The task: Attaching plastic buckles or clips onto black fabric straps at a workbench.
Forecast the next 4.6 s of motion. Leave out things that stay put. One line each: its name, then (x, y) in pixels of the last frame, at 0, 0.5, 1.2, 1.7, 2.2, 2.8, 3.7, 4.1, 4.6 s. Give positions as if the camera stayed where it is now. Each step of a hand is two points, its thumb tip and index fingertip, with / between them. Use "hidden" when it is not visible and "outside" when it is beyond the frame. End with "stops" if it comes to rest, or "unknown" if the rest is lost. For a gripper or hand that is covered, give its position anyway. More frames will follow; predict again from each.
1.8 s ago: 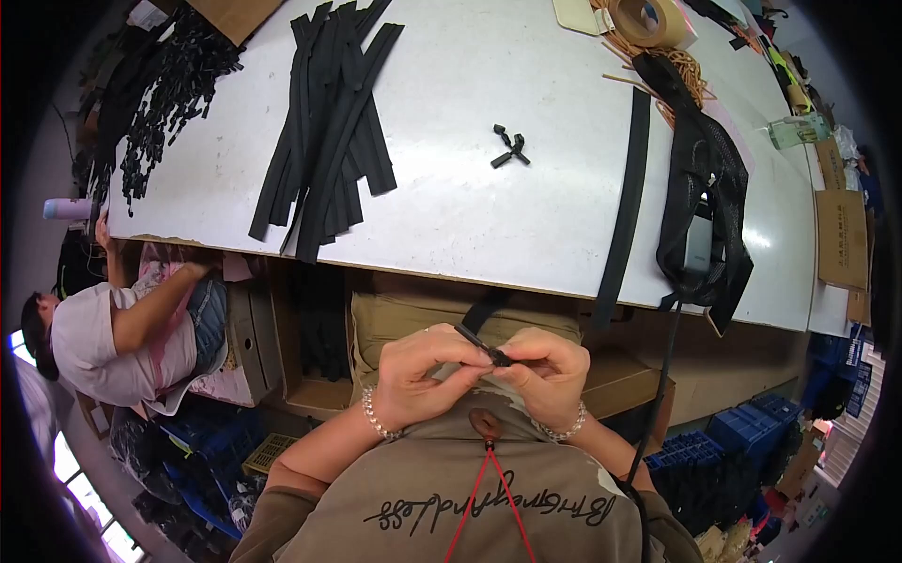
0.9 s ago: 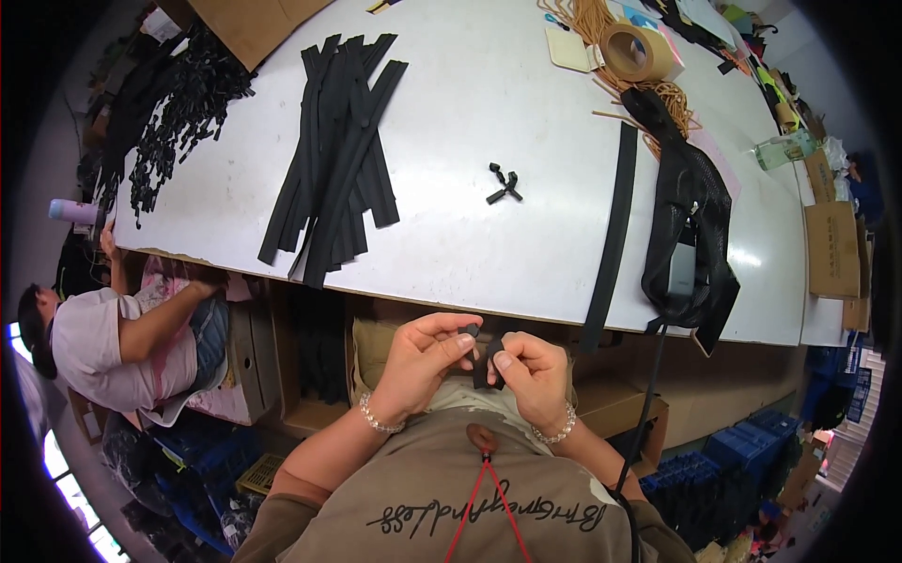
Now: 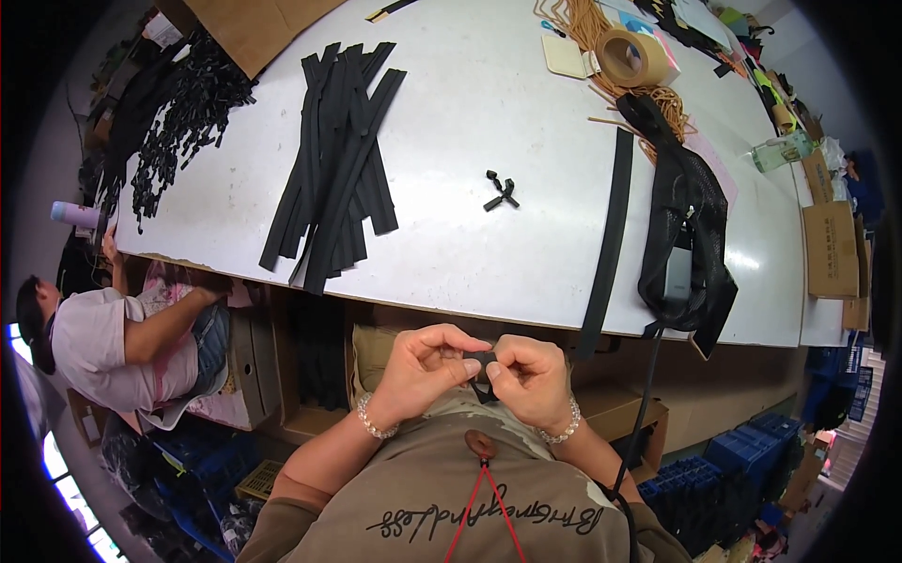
black zipper strap: (482, 377) (482, 380) (479, 352) (498, 349) (484, 368) (484, 362) (486, 363) (495, 359) (479, 341)
left hand: (473, 369)/(482, 352) (474, 369)/(480, 350) (473, 387)/(470, 381) (473, 385)/(478, 371) (479, 347)/(482, 331) (476, 333)/(480, 332) (476, 357)/(473, 348) (482, 365)/(482, 360) (493, 309)/(502, 296)
right hand: (493, 366)/(508, 377) (487, 367)/(495, 377) (498, 379)/(499, 375) (490, 385)/(493, 382) (492, 346)/(490, 345) (499, 337)/(497, 333) (499, 358)/(503, 349) (503, 364)/(509, 356) (501, 326)/(485, 279)

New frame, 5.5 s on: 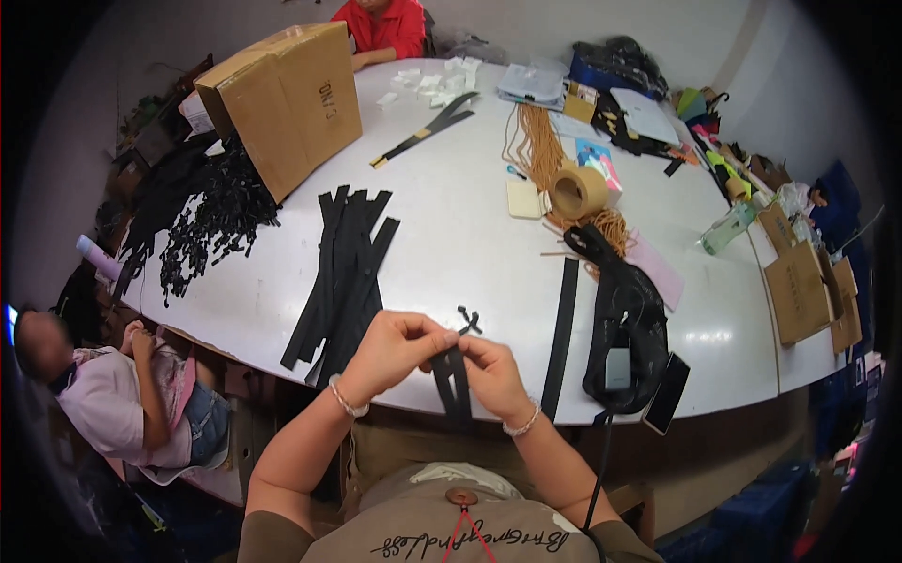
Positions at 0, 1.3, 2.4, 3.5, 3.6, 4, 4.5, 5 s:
black zipper strap: (452, 386) (461, 387) (353, 358) (336, 306) stops
black zipper strap: (562, 338) (562, 338) (562, 338) (550, 326) (541, 337) (499, 384) (470, 390) (476, 422)
black zipper slider with pull tab: (469, 327) (469, 327) (469, 327) (438, 283) (430, 304) hidden hidden hidden
left hand: (451, 337)/(449, 347) (463, 361)/(473, 357) (354, 305)/(366, 317) (450, 294)/(449, 272) (439, 310)/(445, 288) (454, 360)/(468, 352) (463, 377)/(460, 389) (471, 402)/(461, 411)
right hand: (452, 356)/(440, 353) (464, 394)/(452, 392) (481, 415)/(477, 403) (561, 353)/(570, 327) (557, 357)/(563, 332) (503, 417)/(508, 398) (492, 423)/(504, 391) (492, 362)/(480, 357)

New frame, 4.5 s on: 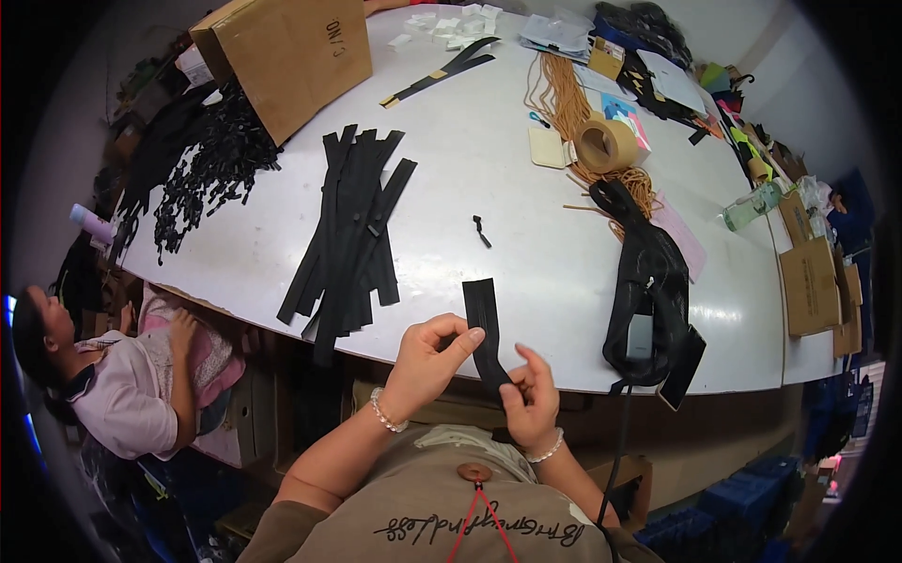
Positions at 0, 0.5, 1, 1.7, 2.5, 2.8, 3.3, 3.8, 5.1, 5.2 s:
black zipper strap: (486, 349) (492, 386) (497, 398) (504, 399) (525, 411) (524, 420) (520, 420) (514, 418) (502, 419) (502, 420)
black zipper slider with pull tab: hidden hidden hidden hidden (474, 347) (477, 349) (476, 363) (483, 358) stops
left hand: (479, 334)/(474, 348) (487, 362)/(475, 372) (486, 361)/(478, 375) (461, 327)/(469, 346) (473, 342)/(487, 319) (480, 359)/(489, 337) (483, 370)/(488, 348) (475, 361)/(485, 349) (479, 369)/(488, 355) (479, 370)/(488, 356)
right hand: (507, 386)/(521, 351) (512, 319)/(498, 312) (500, 331)/(494, 329) (542, 334)/(532, 334) (509, 364)/(514, 355) (509, 376)/(508, 357) (508, 373)/(508, 355) (499, 374)/(495, 367) (496, 378)/(490, 389) (497, 378)/(490, 389)

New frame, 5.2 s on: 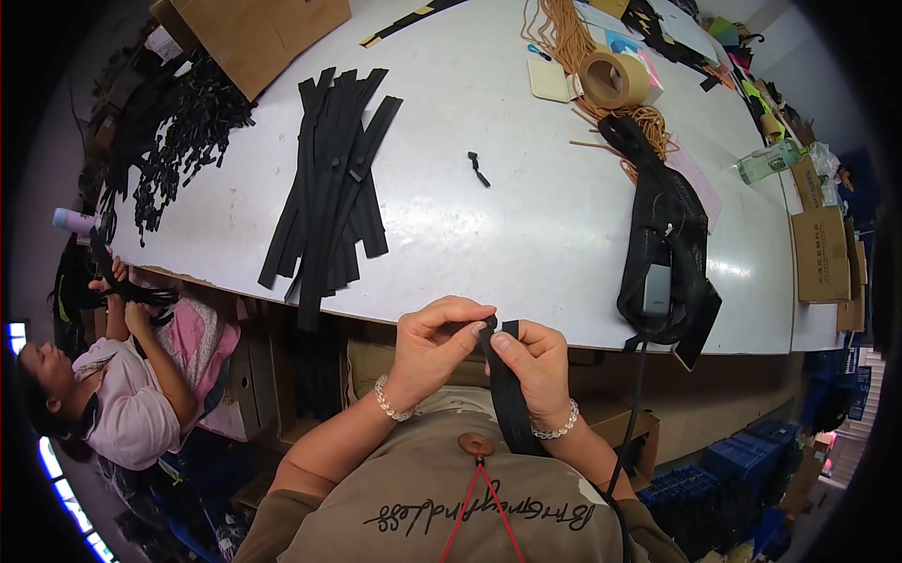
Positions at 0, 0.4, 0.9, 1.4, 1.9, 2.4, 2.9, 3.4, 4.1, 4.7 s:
black zipper strap: (507, 387) (506, 387) (511, 392) (508, 394) (507, 394) (504, 394) (502, 386) (495, 351) (497, 352) (486, 355)
black zipper slider with pull tab: (486, 322) (487, 327) (488, 334) (480, 327) (487, 331) (488, 335) (491, 317) (485, 252) (481, 315) (479, 338)
left hand: (480, 328)/(490, 312) (482, 334)/(490, 320) (482, 338)/(491, 325) (482, 338)/(486, 322) (479, 336)/(483, 322) (477, 344)/(482, 327) (482, 330)/(495, 312) (466, 254)/(484, 236) (469, 313)/(481, 305) (471, 332)/(477, 332)
right hand: (500, 338)/(493, 350) (499, 338)/(487, 346) (503, 340)/(501, 359) (505, 340)/(503, 363) (502, 340)/(498, 361) (501, 340)/(494, 359) (502, 328)/(495, 337) (516, 283)/(510, 278) (497, 328)/(499, 342) (493, 347)/(504, 361)

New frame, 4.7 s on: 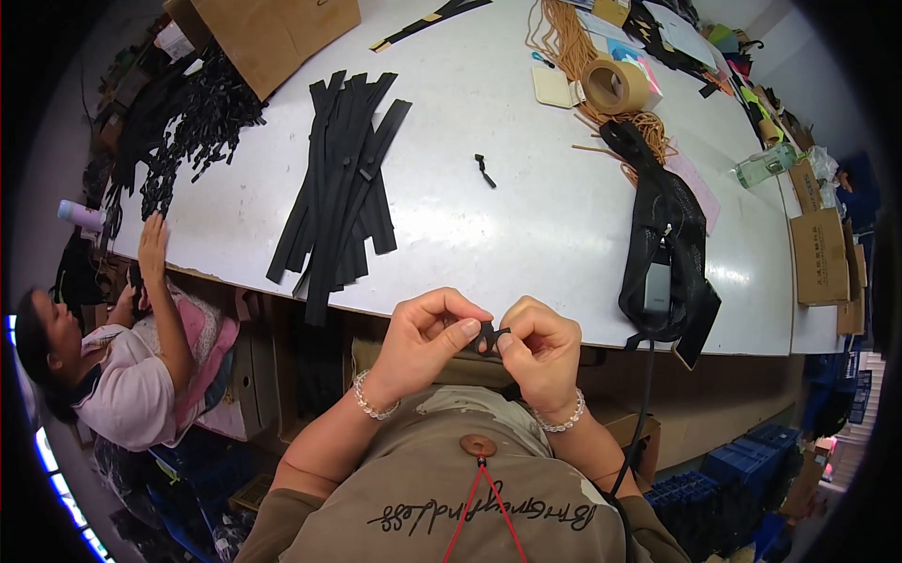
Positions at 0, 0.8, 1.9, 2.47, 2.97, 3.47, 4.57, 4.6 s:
black zipper strap: (493, 346) (489, 355) (488, 355) (489, 354) (491, 364) (489, 359) (474, 368) (474, 368)
black zipper slider with pull tab: (486, 329) (488, 343) (488, 344) (489, 345) (489, 347) (489, 350) (480, 341) (480, 341)
left hand: (479, 324)/(485, 324) (479, 338)/(483, 340) (479, 340)/(483, 340) (478, 352)/(483, 340) (481, 365)/(488, 354) (487, 375)/(484, 338) (470, 346)/(471, 345) (470, 346)/(471, 344)
right hand: (500, 339)/(510, 352) (502, 357)/(513, 366) (502, 358)/(515, 366) (499, 356)/(510, 362) (501, 359)/(504, 360) (505, 360)/(501, 356) (493, 346)/(489, 347) (493, 345)/(489, 346)

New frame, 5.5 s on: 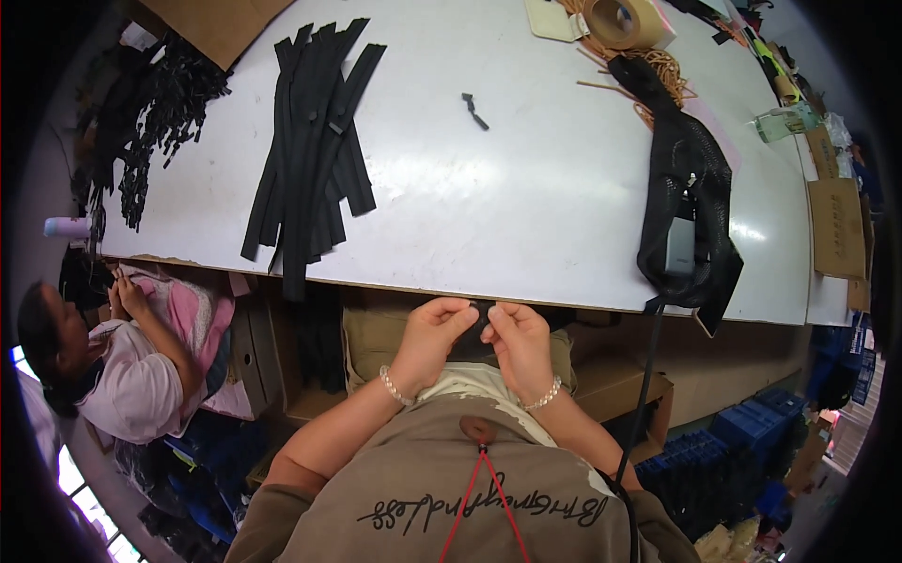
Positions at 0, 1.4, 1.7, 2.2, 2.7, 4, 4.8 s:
black zipper strap: (475, 335) (489, 347) (487, 350) (476, 351) (482, 351) (469, 361) (454, 322)
left hand: (471, 315)/(472, 313) (480, 337)/(484, 315) (483, 338)/(489, 314) (470, 316)/(474, 309) (468, 300)/(468, 314) (456, 304)/(453, 321) (454, 313)/(472, 300)
right hand: (495, 312)/(493, 310) (499, 336)/(498, 315) (498, 333)/(478, 307) (474, 329)/(473, 331) (470, 324)/(461, 327) (466, 336)/(447, 341) (470, 346)/(461, 350)

